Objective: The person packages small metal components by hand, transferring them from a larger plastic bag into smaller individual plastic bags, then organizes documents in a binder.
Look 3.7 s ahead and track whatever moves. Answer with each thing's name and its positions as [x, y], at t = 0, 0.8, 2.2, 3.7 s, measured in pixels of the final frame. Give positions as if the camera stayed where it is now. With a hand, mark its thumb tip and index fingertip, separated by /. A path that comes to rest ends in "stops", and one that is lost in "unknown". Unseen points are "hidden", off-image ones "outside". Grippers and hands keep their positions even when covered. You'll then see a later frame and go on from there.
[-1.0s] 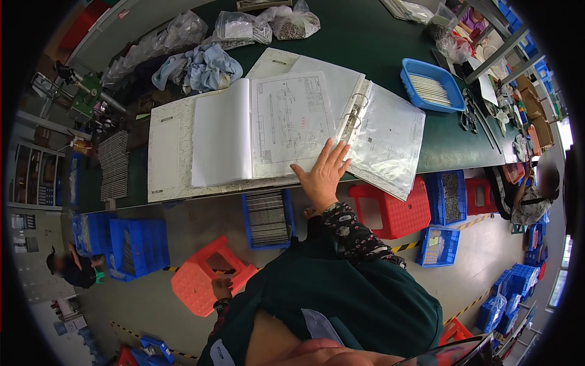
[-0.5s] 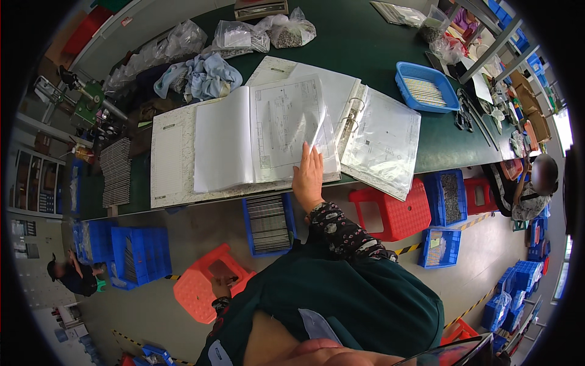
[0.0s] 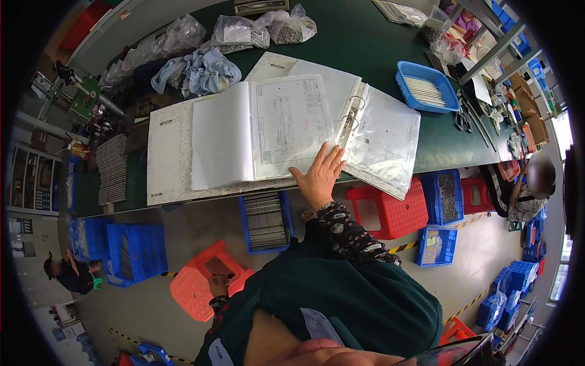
left hand: [218, 275]/[218, 276] [217, 277]/[217, 278] [220, 280]/[220, 281] [290, 241]/[290, 243]
right hand: [293, 169]/[328, 144] [296, 170]/[322, 145] [299, 166]/[329, 144] [447, 218]/[446, 215]

